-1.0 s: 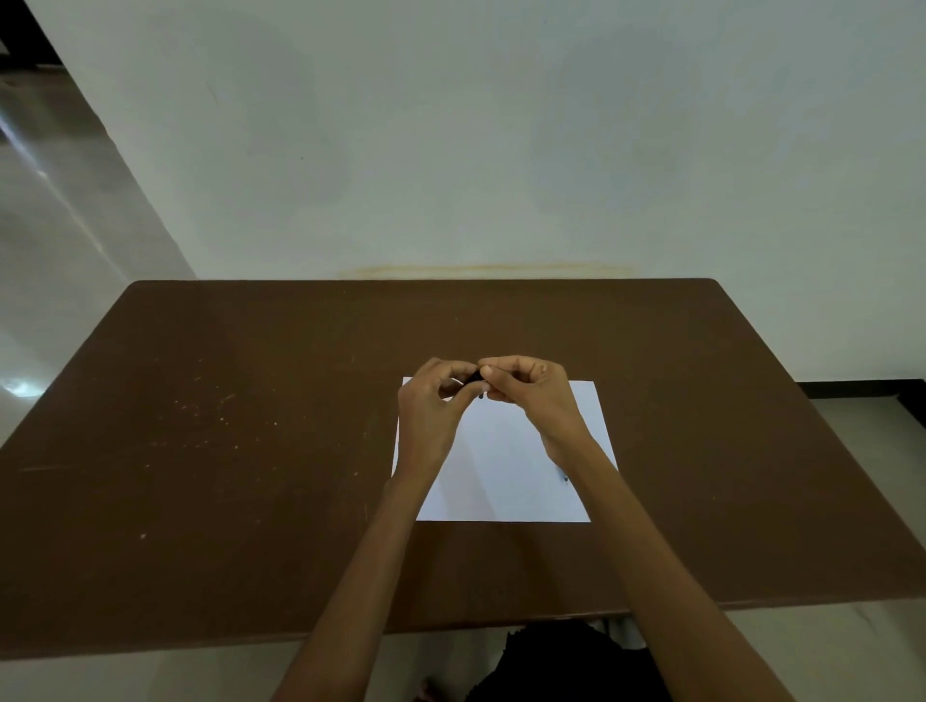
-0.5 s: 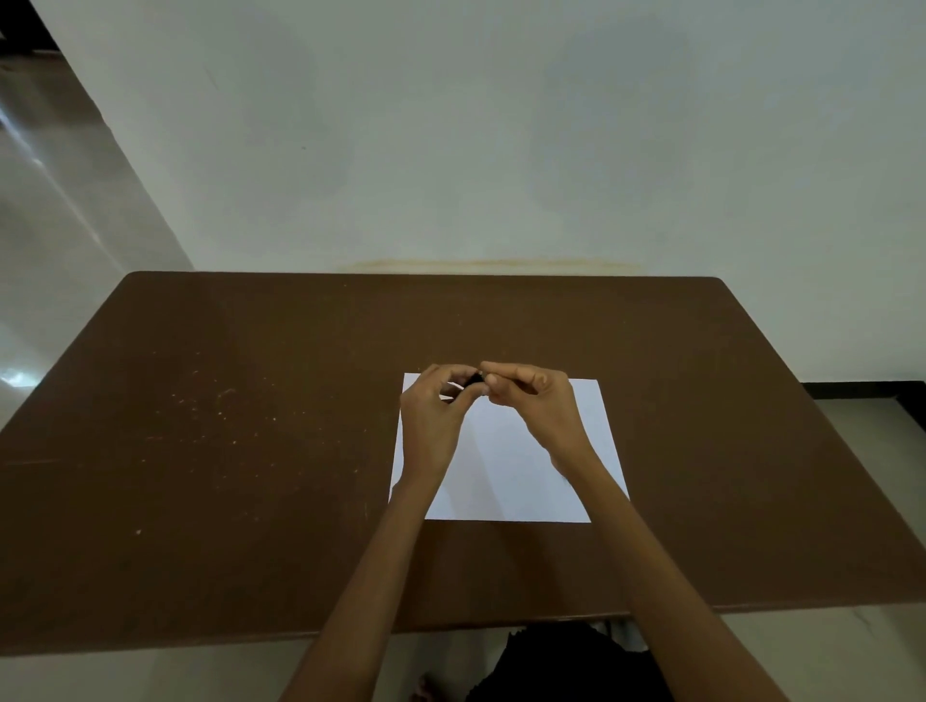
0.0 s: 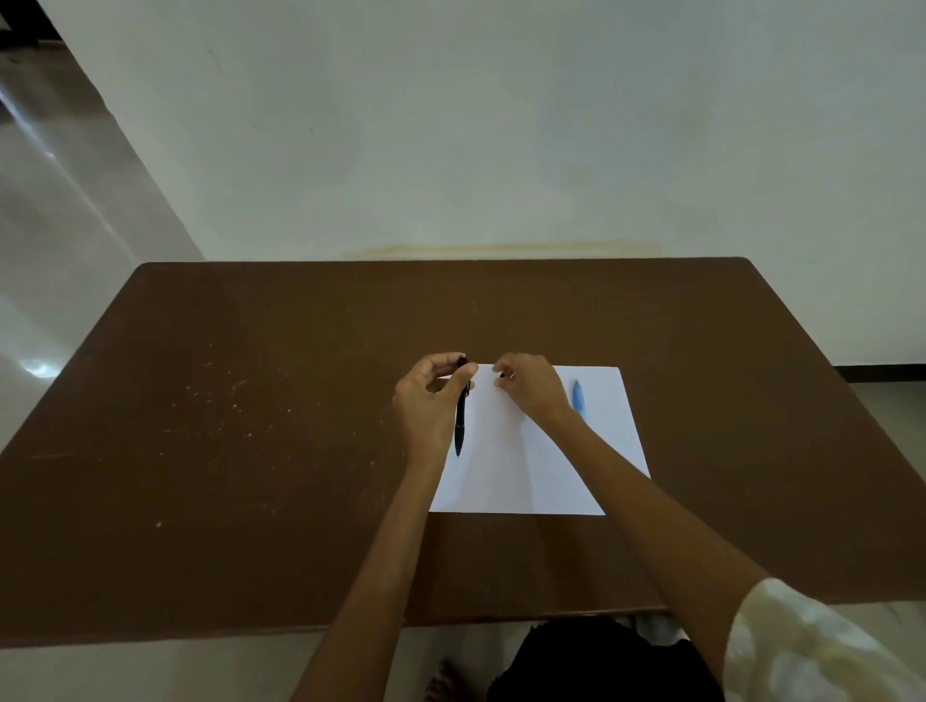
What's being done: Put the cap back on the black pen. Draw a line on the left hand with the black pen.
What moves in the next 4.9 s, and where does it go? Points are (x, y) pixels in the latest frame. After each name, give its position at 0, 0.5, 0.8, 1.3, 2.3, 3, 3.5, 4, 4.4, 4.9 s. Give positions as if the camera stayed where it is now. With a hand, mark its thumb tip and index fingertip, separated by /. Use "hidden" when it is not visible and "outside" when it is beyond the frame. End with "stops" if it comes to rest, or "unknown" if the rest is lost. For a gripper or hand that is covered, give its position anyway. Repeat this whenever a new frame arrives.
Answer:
black pen: (462, 408) (467, 380) (484, 392) (500, 399) (543, 394) (604, 319) stops
small black pen cap: (505, 375) (507, 357) (520, 368) (529, 383) hidden hidden hidden hidden hidden hidden
left hand: (471, 363)/(466, 355) (491, 370)/(486, 356) (508, 384)/(502, 368) (520, 390)/(513, 373) (526, 358)/(510, 354) (487, 370)/(551, 342) (485, 370)/(545, 343) (486, 362)/(550, 336) stops
right hand: (496, 374)/(498, 366) (514, 353)/(501, 342) (528, 362)/(528, 358) (534, 372)/(546, 373) (573, 332)/(556, 351) (636, 219)/(627, 248) (617, 233)/(619, 256) (617, 230)/(618, 251) (619, 231)/(624, 254) (619, 232)/(627, 254)

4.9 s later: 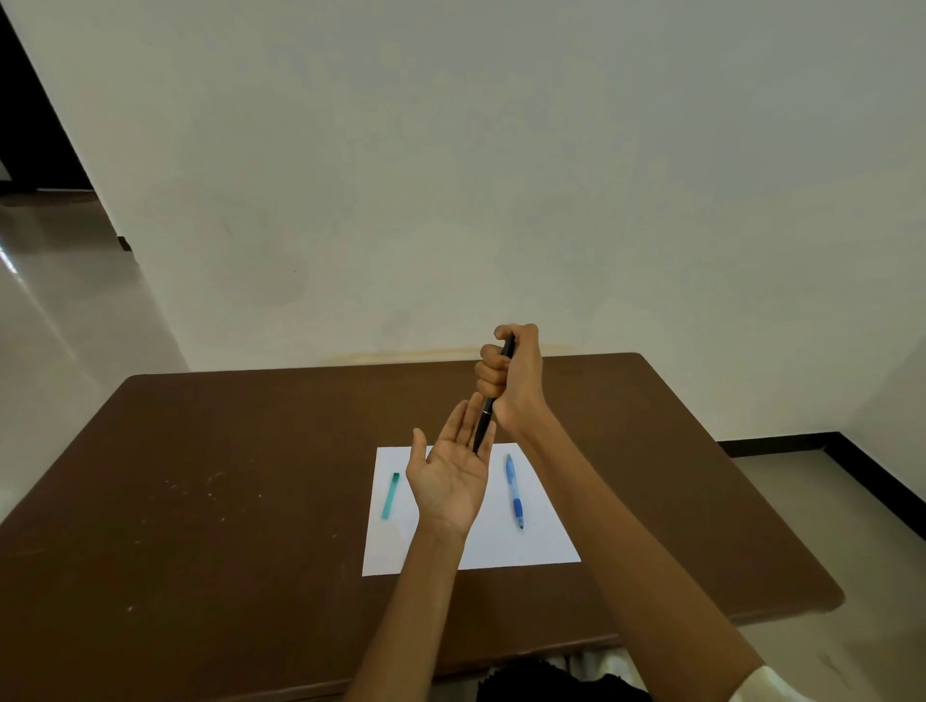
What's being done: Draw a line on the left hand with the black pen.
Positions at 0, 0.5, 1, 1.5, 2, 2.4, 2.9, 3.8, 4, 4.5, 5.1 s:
black pen: (492, 395) (490, 396) (484, 396) (480, 398) (473, 399) (476, 402) (478, 402) (475, 410) (472, 416) (480, 451) (460, 494)
small black pen cap: hidden hidden hidden hidden hidden hidden hidden hidden hidden (472, 403) (463, 454)
left hand: (420, 428)/(467, 408) (418, 427)/(466, 408) (420, 434)/(467, 414) (419, 431)/(465, 411) (418, 435)/(466, 415) (420, 434)/(467, 414) (419, 432)/(467, 413) (414, 433)/(461, 413) (413, 433)/(460, 415) (391, 456)/(427, 444) (430, 459)/(450, 463)
right hand: (500, 338)/(503, 351) (498, 338)/(500, 350) (485, 336)/(494, 353) (483, 337)/(486, 353) (475, 337)/(478, 353) (477, 341)/(483, 357) (483, 343)/(487, 358) (492, 346)/(485, 368) (487, 356)/(477, 374) (471, 423)/(465, 417) (463, 469)/(469, 464)

